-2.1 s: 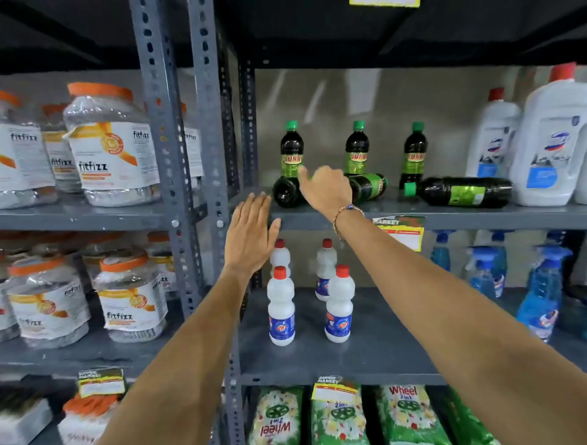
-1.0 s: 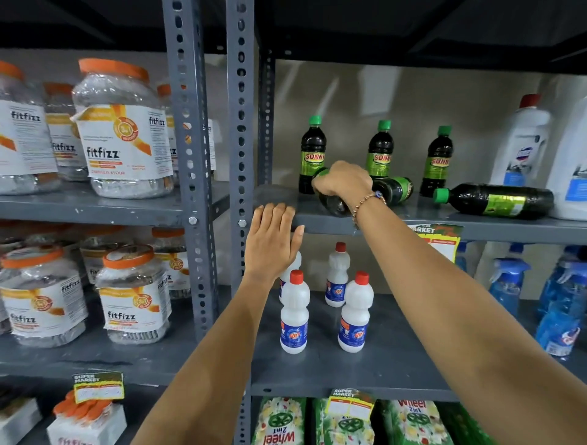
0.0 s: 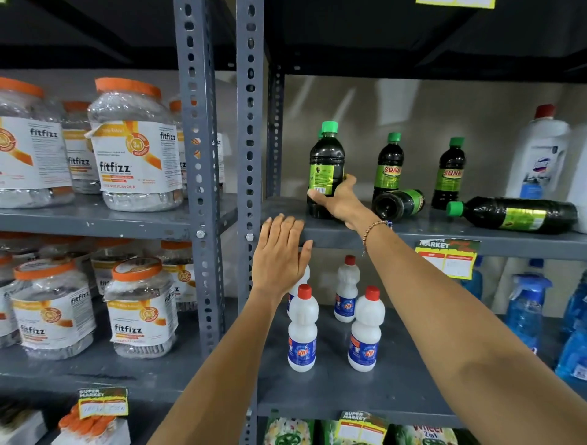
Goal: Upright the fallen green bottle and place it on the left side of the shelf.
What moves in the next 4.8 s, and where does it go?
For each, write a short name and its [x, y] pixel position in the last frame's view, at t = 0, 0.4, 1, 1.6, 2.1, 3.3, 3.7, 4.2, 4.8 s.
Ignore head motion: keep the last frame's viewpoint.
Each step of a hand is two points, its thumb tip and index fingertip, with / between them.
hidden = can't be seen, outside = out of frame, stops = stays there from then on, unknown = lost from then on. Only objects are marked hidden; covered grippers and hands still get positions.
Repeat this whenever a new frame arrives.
left hand: [306, 236]/[293, 222] [305, 238]/[292, 223] [306, 240]/[293, 223] [306, 241]/[293, 224] [306, 240]/[293, 224] [308, 238]/[296, 227] [320, 196]/[296, 179] [323, 203]/[314, 196] [323, 210]/[309, 194]
right hand: [311, 196]/[338, 181] [309, 204]/[340, 184] [312, 206]/[337, 191] [310, 213]/[331, 194] [305, 209]/[330, 194] [306, 212]/[325, 200] [333, 197]/[352, 193] [330, 203]/[336, 198] [332, 210]/[337, 202]

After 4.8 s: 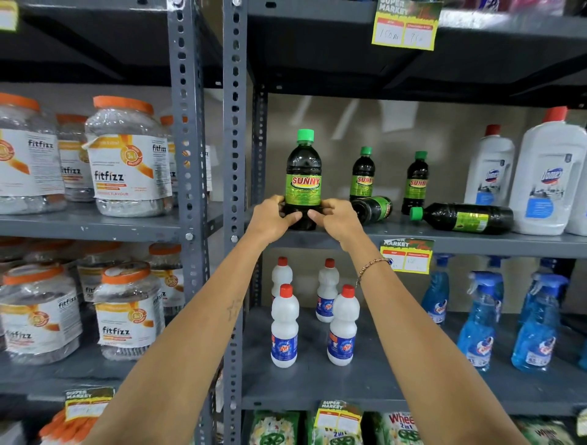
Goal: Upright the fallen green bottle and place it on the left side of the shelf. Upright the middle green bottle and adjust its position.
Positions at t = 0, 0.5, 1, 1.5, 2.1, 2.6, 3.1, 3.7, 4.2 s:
dark Sunny bottle with green cap and label: [371, 209] [378, 212] [385, 215] [388, 218] [379, 185] stops
left hand: [300, 214]/[289, 199] [308, 200]/[301, 190] [351, 240]/[338, 225] [351, 241]/[338, 232] stops
right hand: [308, 214]/[313, 206] [357, 178]/[364, 193] [360, 194]/[385, 197] [374, 213]/[381, 209] [373, 195]/[390, 187] [373, 211]/[387, 197] [366, 214]/[386, 203] [369, 215]/[389, 202] [371, 217]/[387, 203]

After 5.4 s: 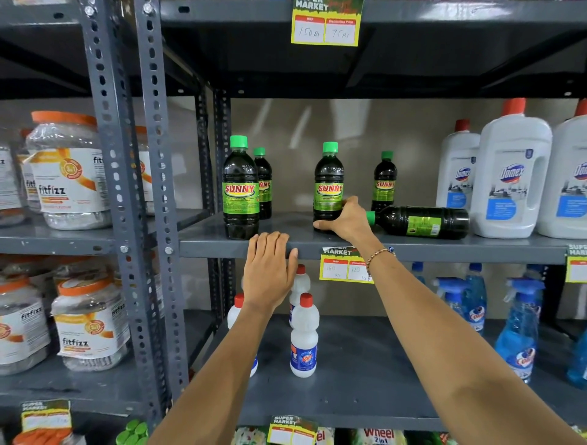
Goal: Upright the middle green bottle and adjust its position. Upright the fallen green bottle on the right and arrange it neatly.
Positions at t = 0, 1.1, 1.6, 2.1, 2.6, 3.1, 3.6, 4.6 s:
dark Sunny bottle with green cap and label: [421, 222] [421, 222] [421, 222] [421, 222] [421, 222] [417, 221] [417, 205] [409, 193]
left hand: [291, 249]/[283, 240] [332, 224]/[320, 222] [330, 227]/[318, 217] [330, 229]/[316, 216] [359, 244]/[358, 229] [394, 249]/[374, 242] stops
right hand: [314, 225]/[341, 208] [341, 225]/[344, 218] [341, 231]/[343, 220] [344, 233]/[345, 220] [399, 215]/[394, 207] [412, 234]/[417, 209] [408, 211]/[420, 194] [394, 220]/[420, 201]

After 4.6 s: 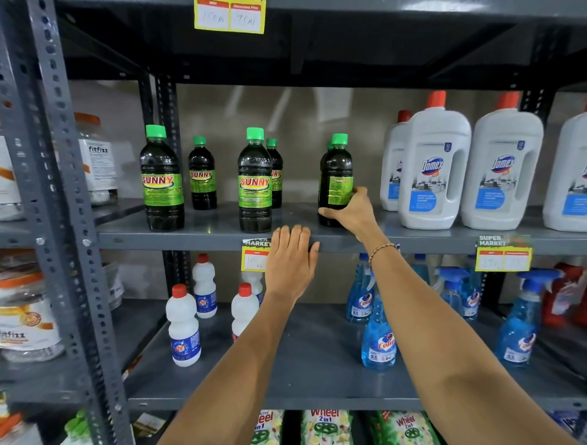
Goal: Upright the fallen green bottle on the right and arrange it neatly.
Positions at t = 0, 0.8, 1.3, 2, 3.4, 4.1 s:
left hand: [313, 242]/[301, 234] [313, 242]/[301, 233] [313, 242]/[302, 233] [316, 220]/[306, 228] [336, 219]/[324, 203] [294, 202]/[294, 204]
right hand: [322, 211]/[351, 193] [323, 215]/[346, 199] [319, 218]/[339, 203] [342, 212]/[360, 196] [349, 217]/[354, 207] [334, 205]/[332, 202]

